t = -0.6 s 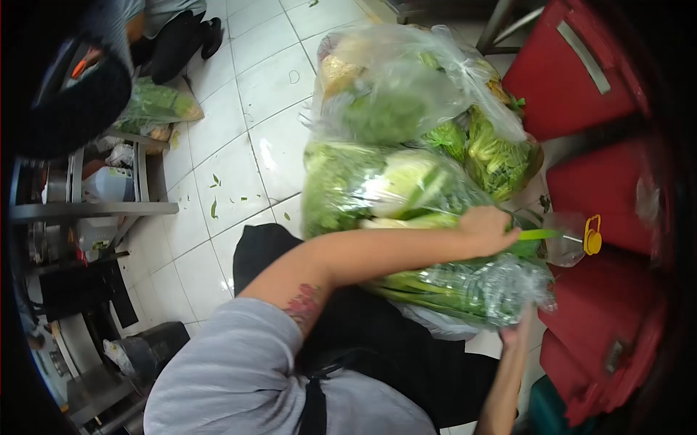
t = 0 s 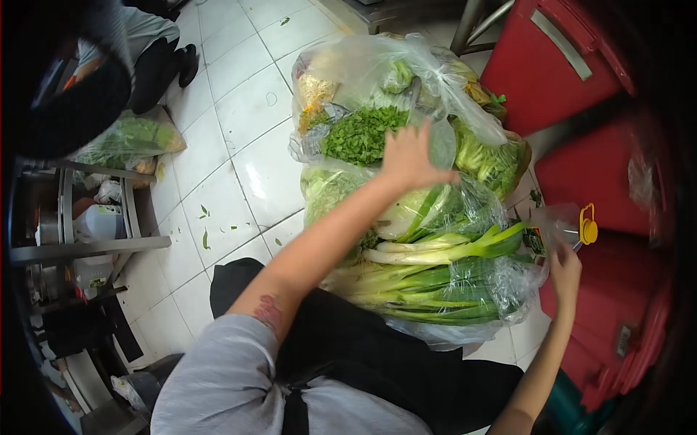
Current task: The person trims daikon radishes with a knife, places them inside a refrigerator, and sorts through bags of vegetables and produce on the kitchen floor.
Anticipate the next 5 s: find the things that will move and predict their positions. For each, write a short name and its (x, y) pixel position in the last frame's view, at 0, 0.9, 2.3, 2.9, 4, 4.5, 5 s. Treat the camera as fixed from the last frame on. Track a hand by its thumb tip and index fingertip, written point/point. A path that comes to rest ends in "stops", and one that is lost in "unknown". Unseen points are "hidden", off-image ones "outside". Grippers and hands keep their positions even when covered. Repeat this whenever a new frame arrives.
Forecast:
cilantro bunch wrapped in newspaper: (354, 133) (354, 133) (508, 267) (474, 260) (587, 404) hidden hidden
orange: hidden (254, 124) (274, 134) (318, 89) (395, 163) (391, 160) (387, 162)
large translucent plastic produce bag: (381, 96) (358, 110) (372, 92) stops
left hand: (433, 150)/(413, 123) (357, 51)/(368, 47) (282, 144)/(273, 126) (314, 85)/(321, 74) (396, 144)/(405, 166) (390, 144)/(401, 164) (386, 147)/(400, 161)
right hand: (551, 247)/(554, 235) (428, 149)/(444, 123) (514, 285)/(514, 255) (478, 264)/(507, 258) (602, 383)/(605, 352) unknown

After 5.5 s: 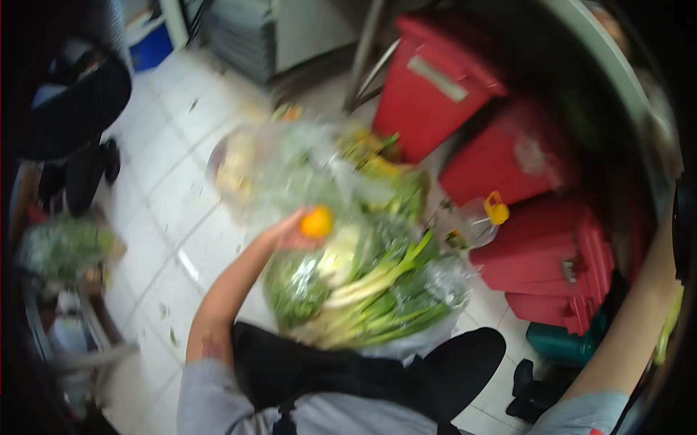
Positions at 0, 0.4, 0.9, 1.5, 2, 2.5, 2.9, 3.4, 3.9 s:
orange: (316, 223) (404, 247) (386, 266) (382, 266) (348, 234) (251, 245) (279, 216) (284, 215) (306, 207)
large translucent plastic produce bag: (289, 174) (289, 174) (282, 184) (260, 148) (250, 196) (227, 267) (251, 254) (278, 231) (276, 219)
small bag of pale bean sprouts: (237, 169) (237, 169) (237, 169) (233, 176) (230, 182) (220, 248) (224, 252) (227, 249) (230, 273)
left hand: (310, 206)/(327, 222) (398, 239)/(398, 226) (296, 203)/(289, 192) (252, 150)/(236, 129) (283, 233)/(275, 234) (286, 322)/(281, 320) (241, 236)/(244, 226) (246, 227)/(241, 204) (242, 284)/(231, 260)

